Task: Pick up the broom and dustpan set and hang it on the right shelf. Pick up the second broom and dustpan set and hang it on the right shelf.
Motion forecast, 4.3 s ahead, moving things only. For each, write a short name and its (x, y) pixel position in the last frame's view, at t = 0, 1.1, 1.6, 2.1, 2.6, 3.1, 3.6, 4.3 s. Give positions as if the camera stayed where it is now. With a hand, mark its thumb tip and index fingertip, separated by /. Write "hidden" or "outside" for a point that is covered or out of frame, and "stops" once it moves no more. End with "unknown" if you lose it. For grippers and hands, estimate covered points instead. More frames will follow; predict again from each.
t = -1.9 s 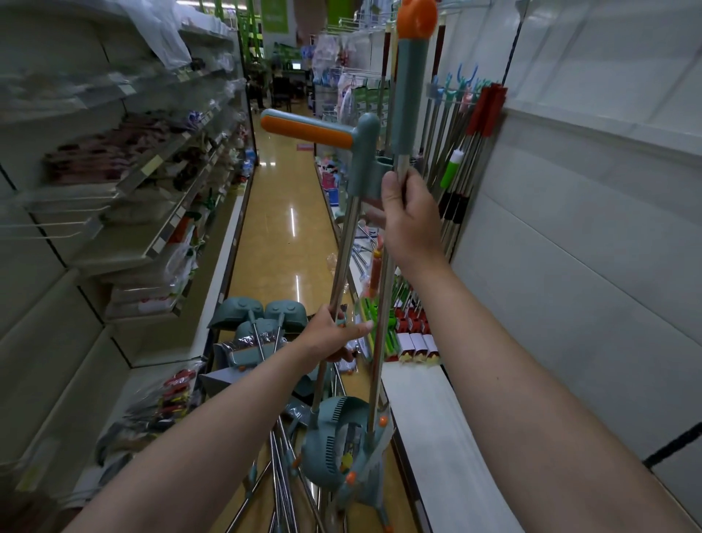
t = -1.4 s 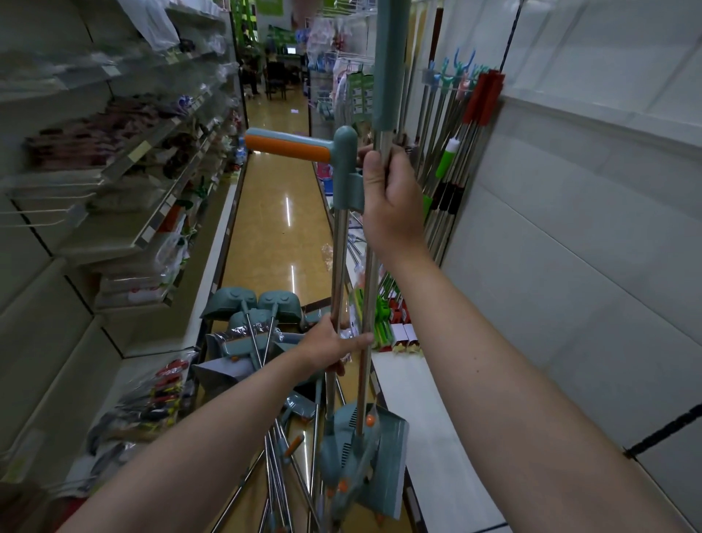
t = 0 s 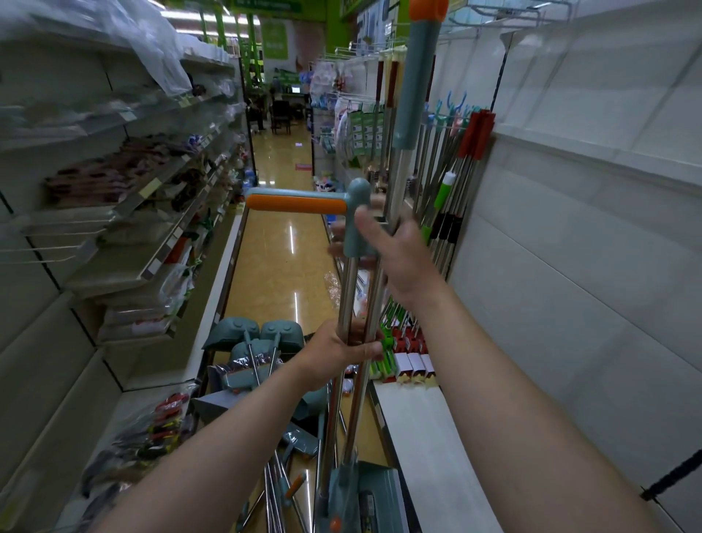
teal broom with steel pole and orange tip: (376, 297) (391, 351) (441, 375) (508, 377) (530, 368) (520, 359) (486, 513) (486, 513)
teal long-handled dustpan: (343, 335) (364, 380) (414, 396) (488, 389) (512, 374) (505, 370) (494, 519) (494, 519)
left hand: (378, 346)/(380, 340) (404, 372)/(406, 364) (457, 401)/(450, 389) (497, 369)/(505, 362) (523, 362)/(525, 347) (522, 358)/(520, 335) (471, 358)/(468, 344) (326, 397)/(326, 393)
right hand: (355, 216)/(346, 223) (376, 337)/(392, 336) (435, 358)/(441, 351) (498, 362)/(501, 354) (523, 358)/(526, 356) (515, 362)/(515, 350) (471, 377)/(478, 368) (369, 411)/(375, 401)

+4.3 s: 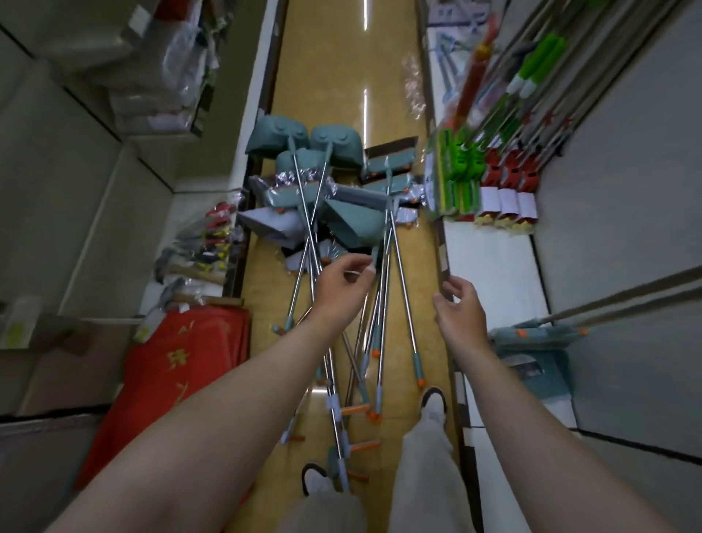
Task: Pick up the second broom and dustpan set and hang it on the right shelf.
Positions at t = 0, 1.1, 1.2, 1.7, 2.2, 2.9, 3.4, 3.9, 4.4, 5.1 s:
teal broom with steel pole and orange tip: (385, 258) (385, 263) (384, 264) (384, 259) (400, 253) (399, 264) (404, 245) (414, 234) (408, 215) (427, 192)
teal long-handled dustpan: (371, 258) (371, 258) (371, 258) (371, 258) (371, 258) (368, 284) (371, 255) (387, 249) (372, 233) (348, 235)
left hand: (372, 269)/(373, 260) (373, 313)/(374, 309) (371, 313)/(371, 309) (370, 312)/(371, 307) (380, 306)/(383, 304) (373, 316)/(366, 321) (385, 290)/(383, 299) (401, 293)/(398, 304) (382, 229)/(382, 225) (358, 204)/(369, 201)
right hand: (436, 291)/(449, 276) (375, 319)/(382, 315) (372, 320)/(381, 315) (375, 305)/(376, 310) (397, 297)/(395, 305) (393, 314)/(392, 322) (398, 312)/(397, 320) (402, 313)/(401, 317) (393, 274)/(393, 286) (413, 249)/(409, 252)

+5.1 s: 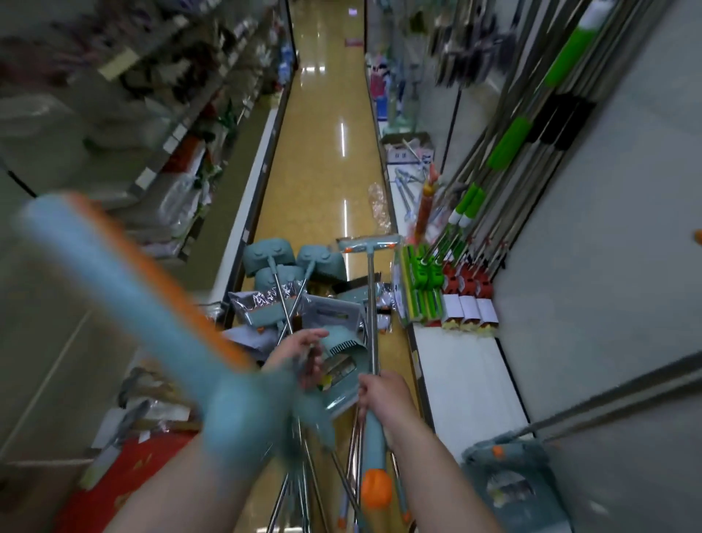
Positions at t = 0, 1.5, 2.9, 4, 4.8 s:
teal broom with steel pole and orange tip: (372, 330) (353, 418) (342, 369) (337, 384) (435, 423)
teal long-handled dustpan: (307, 368) (323, 371) (315, 362) (330, 385) (390, 414)
left hand: (315, 340)/(325, 336) (355, 344)/(371, 334) (364, 350)/(369, 327) (375, 355)/(357, 371) (471, 414)/(488, 389)
right hand: (362, 384)/(358, 386) (336, 235)/(344, 266) (340, 171)/(323, 182) (258, 253)/(294, 202) (435, 368)/(449, 355)

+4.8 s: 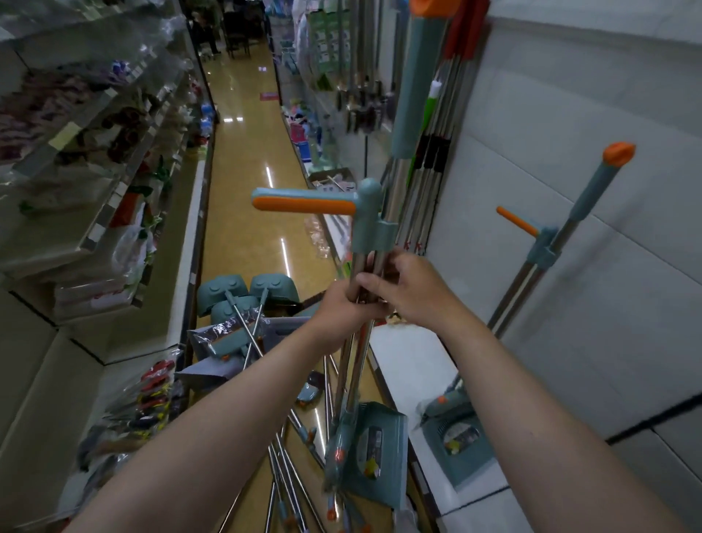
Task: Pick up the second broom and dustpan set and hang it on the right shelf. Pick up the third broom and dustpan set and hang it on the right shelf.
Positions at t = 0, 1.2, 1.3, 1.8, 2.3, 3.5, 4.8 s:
teal broom with steel pole and orange tip: (521, 299) (521, 299) (521, 299) (526, 290) (531, 299) (525, 281) (501, 430)
teal long-handled dustpan: (490, 324) (490, 324) (490, 324) (495, 318) (496, 324) (496, 307) (481, 416)
teal broom with steel pole and orange tip: (367, 313) (561, 322) (562, 315) (555, 313) (549, 320) (562, 330) (540, 327)
teal long-handled dustpan: (348, 341) (495, 372) (497, 371) (499, 370) (493, 380) (500, 388) (498, 378)
left hand: (388, 312)/(393, 295) (533, 319)/(536, 299) (531, 308)/(525, 287) (523, 275)/(532, 260) (526, 288)/(533, 278) (538, 246)/(540, 242) (496, 292)/(484, 281)
right hand: (359, 276)/(365, 269) (551, 299)/(556, 290) (555, 294)/(557, 286) (555, 296)/(560, 293) (536, 317)/(538, 314) (556, 308)/(566, 305) (495, 335)/(509, 348)

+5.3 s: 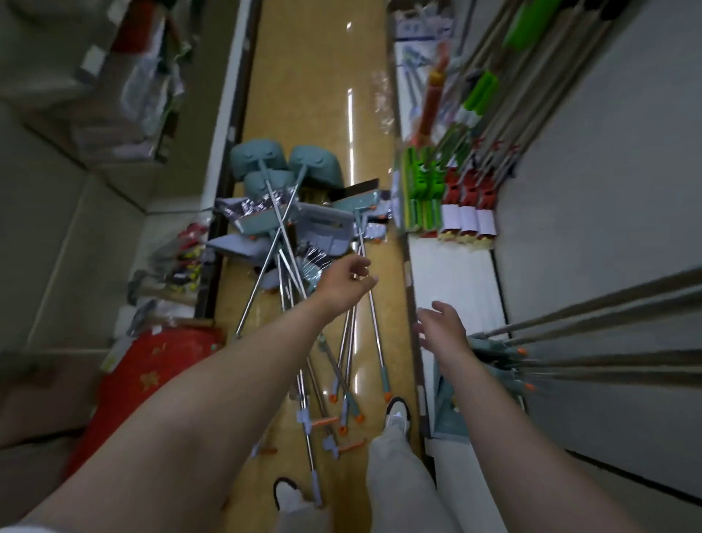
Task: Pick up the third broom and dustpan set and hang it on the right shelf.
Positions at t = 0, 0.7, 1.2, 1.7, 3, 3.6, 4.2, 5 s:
teal broom with steel pole and orange tip: (370, 291) (370, 291) (365, 297) (350, 296) (331, 266) (338, 261) (291, 176) (232, 183)
teal long-handled dustpan: (282, 225) (282, 225) (282, 225) (282, 225) (282, 225) (301, 257) (219, 187) (140, 220)
left hand: (378, 280)/(371, 268) (347, 313)/(345, 306) (358, 325)/(356, 322) (351, 316)/(350, 313) (325, 300)/(322, 296) (328, 303)/(328, 297) (254, 227)/(257, 224) (146, 183)/(140, 170)
right hand: (418, 312)/(431, 303) (374, 326)/(381, 320) (373, 353)/(383, 354) (357, 345)/(357, 347) (350, 317)/(350, 321) (351, 294)/(350, 300) (315, 248)/(313, 256) (260, 188)/(254, 195)

